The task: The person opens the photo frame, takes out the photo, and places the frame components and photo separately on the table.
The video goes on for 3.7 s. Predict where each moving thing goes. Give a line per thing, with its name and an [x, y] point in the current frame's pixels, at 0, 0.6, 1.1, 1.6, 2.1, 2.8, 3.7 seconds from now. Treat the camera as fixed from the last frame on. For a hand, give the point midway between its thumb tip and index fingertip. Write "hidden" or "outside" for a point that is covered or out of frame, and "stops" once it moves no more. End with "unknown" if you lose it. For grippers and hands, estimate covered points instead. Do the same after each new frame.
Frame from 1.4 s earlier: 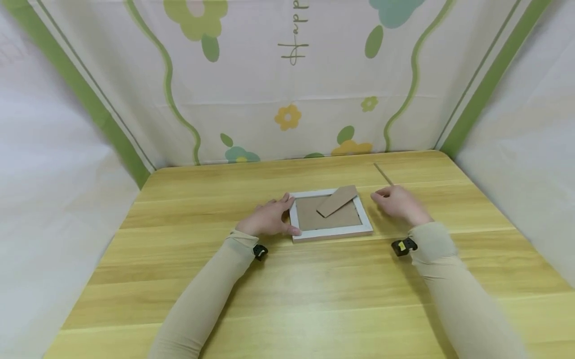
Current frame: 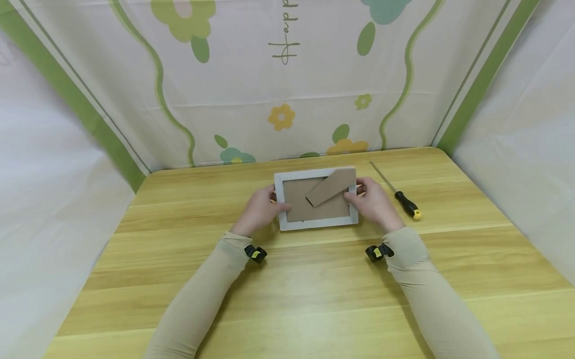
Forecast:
pink photo frame: [316, 198] [314, 184] [315, 185] [312, 187] [311, 184] [313, 196] [312, 211]
brown backing board with stand: [316, 197] [315, 191] [329, 193] hidden hidden hidden hidden
deer photo card: hidden hidden hidden [310, 185] [311, 184] [311, 196] [310, 214]
left hand: [288, 199] [281, 191] [278, 189] [277, 185] [269, 172] [279, 190] [282, 213]
right hand: [350, 189] [348, 185] [343, 188] [343, 184] [343, 182] [344, 185] [339, 201]

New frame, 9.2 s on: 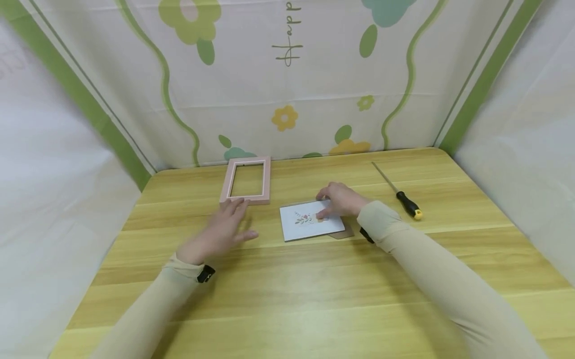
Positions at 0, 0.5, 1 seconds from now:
clear plastic sheet: [311, 216] [317, 218] [348, 164]
left hand: [251, 216] [255, 232] unknown
right hand: [318, 209] [334, 206] [367, 161]

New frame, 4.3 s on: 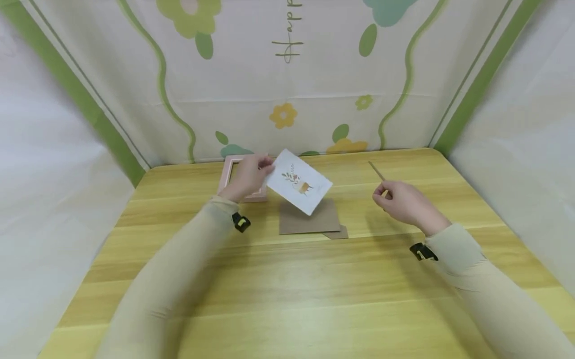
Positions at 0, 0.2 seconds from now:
deer photo card: [299, 182] [296, 170]
left hand: [275, 167] [276, 152]

